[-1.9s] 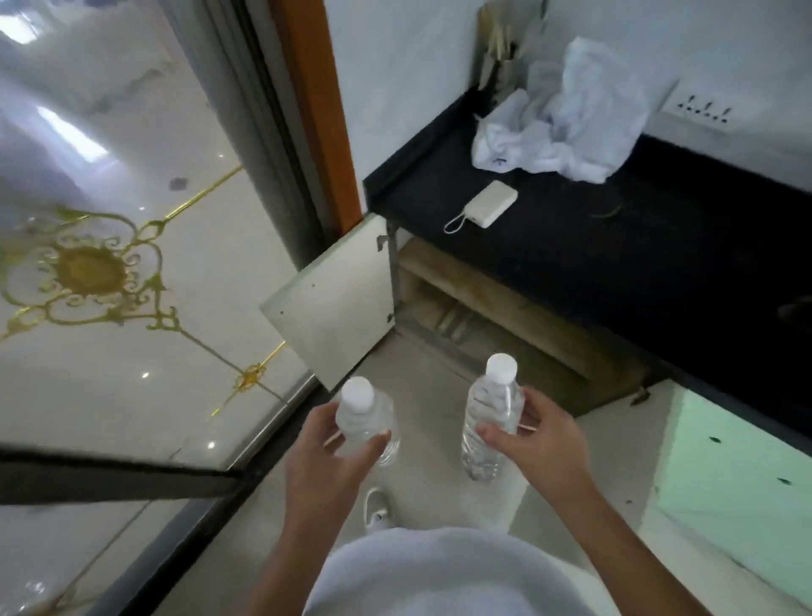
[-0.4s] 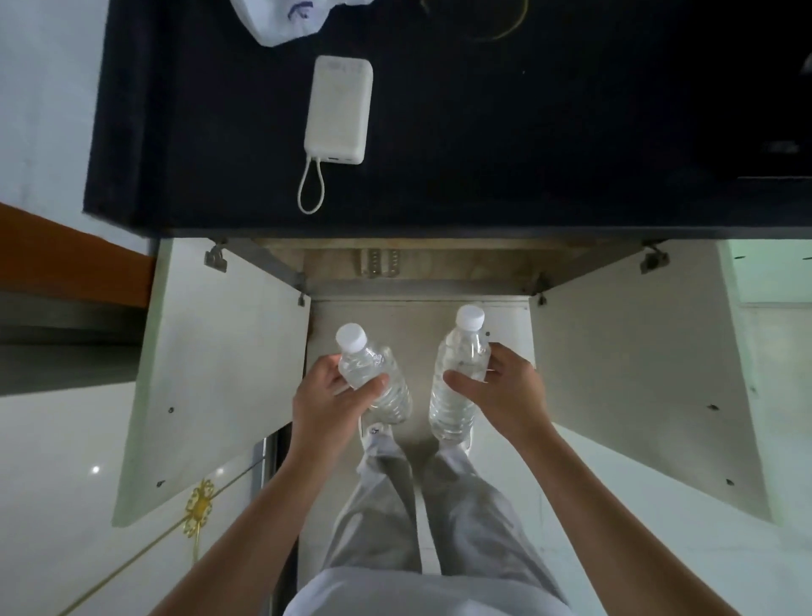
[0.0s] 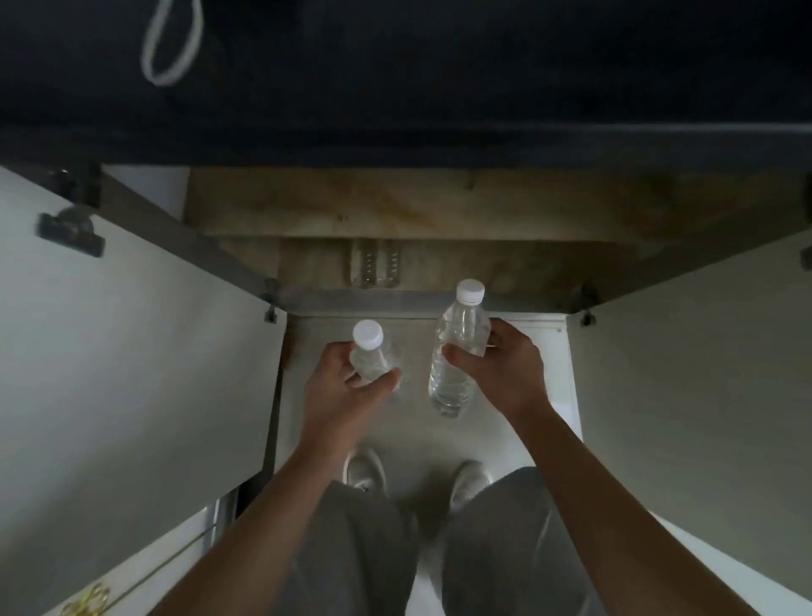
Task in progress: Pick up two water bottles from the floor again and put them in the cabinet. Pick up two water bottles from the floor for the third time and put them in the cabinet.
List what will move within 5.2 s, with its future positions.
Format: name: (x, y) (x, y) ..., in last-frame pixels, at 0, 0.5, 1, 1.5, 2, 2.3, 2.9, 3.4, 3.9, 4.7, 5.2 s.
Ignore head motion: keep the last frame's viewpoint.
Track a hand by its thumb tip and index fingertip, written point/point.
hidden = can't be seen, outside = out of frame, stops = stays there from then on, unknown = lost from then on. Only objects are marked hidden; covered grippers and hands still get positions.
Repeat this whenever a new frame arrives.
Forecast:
clear water bottle with white cap: (374, 361) (411, 326) (412, 313) (418, 300) (422, 298) (421, 279) (414, 267) (415, 269) (415, 269) (415, 269) hidden
clear water bottle with white cap: (459, 351) (451, 328) (449, 309) (447, 300) (444, 296) (441, 277) (435, 263) (441, 269) (441, 269) (441, 269) hidden
left hand: (398, 378)/(370, 357) (413, 314)/(398, 290) (422, 288)/(414, 282) (430, 268)/(415, 270) (427, 336)/(427, 279) (422, 301)/(419, 266) (414, 286)/(409, 258) (409, 281)/(409, 263) (388, 359)/(371, 357) unknown
right hand: (443, 347)/(465, 332) (442, 309)/(454, 298) (440, 283)/(452, 282) (442, 276)/(460, 286) (444, 317)/(452, 280) (433, 290)/(447, 270) (441, 269)/(445, 256) (439, 278)/(445, 256) (482, 374)/(492, 351) unknown

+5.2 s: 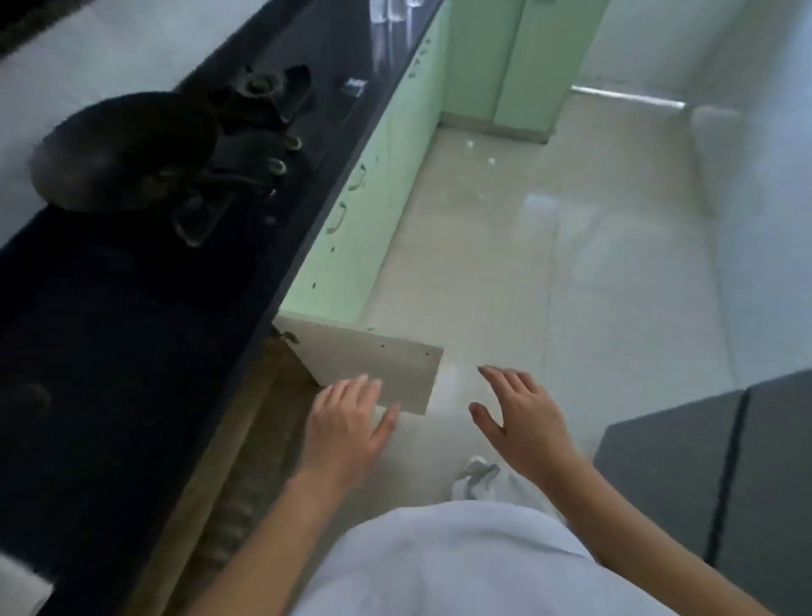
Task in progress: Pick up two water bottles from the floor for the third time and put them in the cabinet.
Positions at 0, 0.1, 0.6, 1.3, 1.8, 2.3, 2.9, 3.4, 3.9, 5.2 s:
clear water bottle with white cap: (468, 154) (468, 154) (468, 154) (468, 154) (468, 154) (468, 154) (468, 154) (468, 154) (468, 154) (480, 114)
clear water bottle with white cap: (488, 173) (488, 173) (488, 173) (488, 173) (488, 173) (488, 173) (488, 173) (488, 173) (488, 173) (498, 129)
left hand: (391, 406)/(373, 394) (429, 381)/(412, 364) (529, 297)/(506, 287) (593, 172)/(576, 172) (620, 105)/(602, 110) (551, 62)/(534, 71) (525, 40)/(512, 50) (496, 88)/(484, 98) (470, 149)/(459, 146) (486, 118)/(476, 118)
right hand: (474, 403)/(485, 375) (515, 401)/(528, 372) (593, 324)/(598, 309) (639, 190)/(650, 184) (664, 123)/(665, 129) (592, 55)/(591, 59) (555, 58)/(556, 58) (521, 104)/(523, 106) (485, 163)/(492, 158) (493, 126)/(501, 124)

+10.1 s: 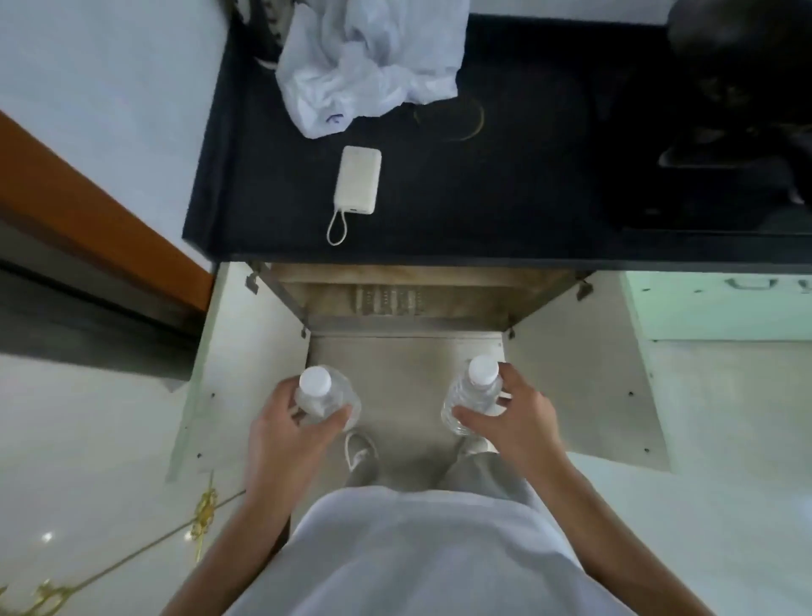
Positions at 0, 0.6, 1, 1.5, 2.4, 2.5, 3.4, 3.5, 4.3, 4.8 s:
clear water bottle with white cap: (327, 398) (388, 346) (397, 331) (394, 324) (384, 304) stops
clear water bottle with white cap: (472, 396) (462, 358) (437, 331) (432, 323) (411, 300) (410, 300) (402, 297) (401, 294) (392, 295) (401, 300)
left hand: (351, 410)/(319, 381) (392, 372)/(370, 356) (400, 341)/(385, 325) (396, 317)/(387, 307) (382, 277)/(375, 279) (381, 275)/(370, 276) (390, 296)/(384, 301) (385, 293)/(380, 300) (379, 294)/(372, 287) (377, 308)/(367, 295)
right hand: (453, 411)/(479, 369) (444, 375)/(469, 353) (427, 337)/(444, 323) (427, 315)/(436, 310) (408, 279)/(417, 277) (408, 279)/(417, 279) (400, 292)/(404, 288) (401, 289)/(407, 282) (389, 296)/(392, 284) (396, 307)/(399, 289)

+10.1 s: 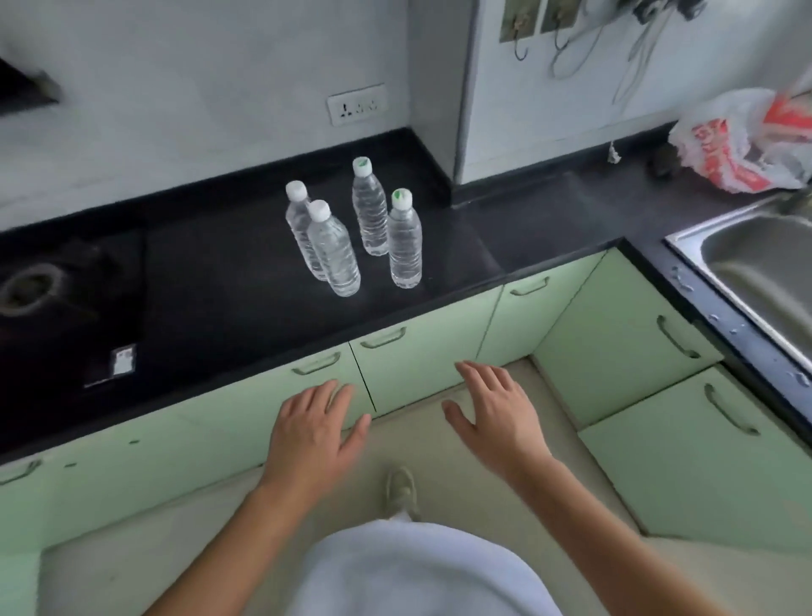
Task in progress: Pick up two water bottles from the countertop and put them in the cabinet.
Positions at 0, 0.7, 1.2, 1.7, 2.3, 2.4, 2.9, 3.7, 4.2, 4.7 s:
clear water bottle with white cap: (334, 250) (334, 250) (334, 251) (339, 251) (281, 396) (257, 463) outside outside outside hidden
water bottle with green-marked cap: (405, 241) (405, 241) (403, 240) (399, 237) (381, 329) (351, 367) outside outside outside outside
left hand: (361, 416)/(343, 395) (339, 285)/(322, 282) (350, 263)/(324, 248) (362, 255)/(332, 250) (316, 387)/(284, 397) (300, 445)/(267, 462) outside outside outside unknown
right hand: (448, 400)/(461, 366) (423, 294)/(433, 273) (397, 252)/(403, 223) (399, 254)/(398, 221) (390, 354)/(371, 317) (362, 397)/(342, 355) outside outside outside outside

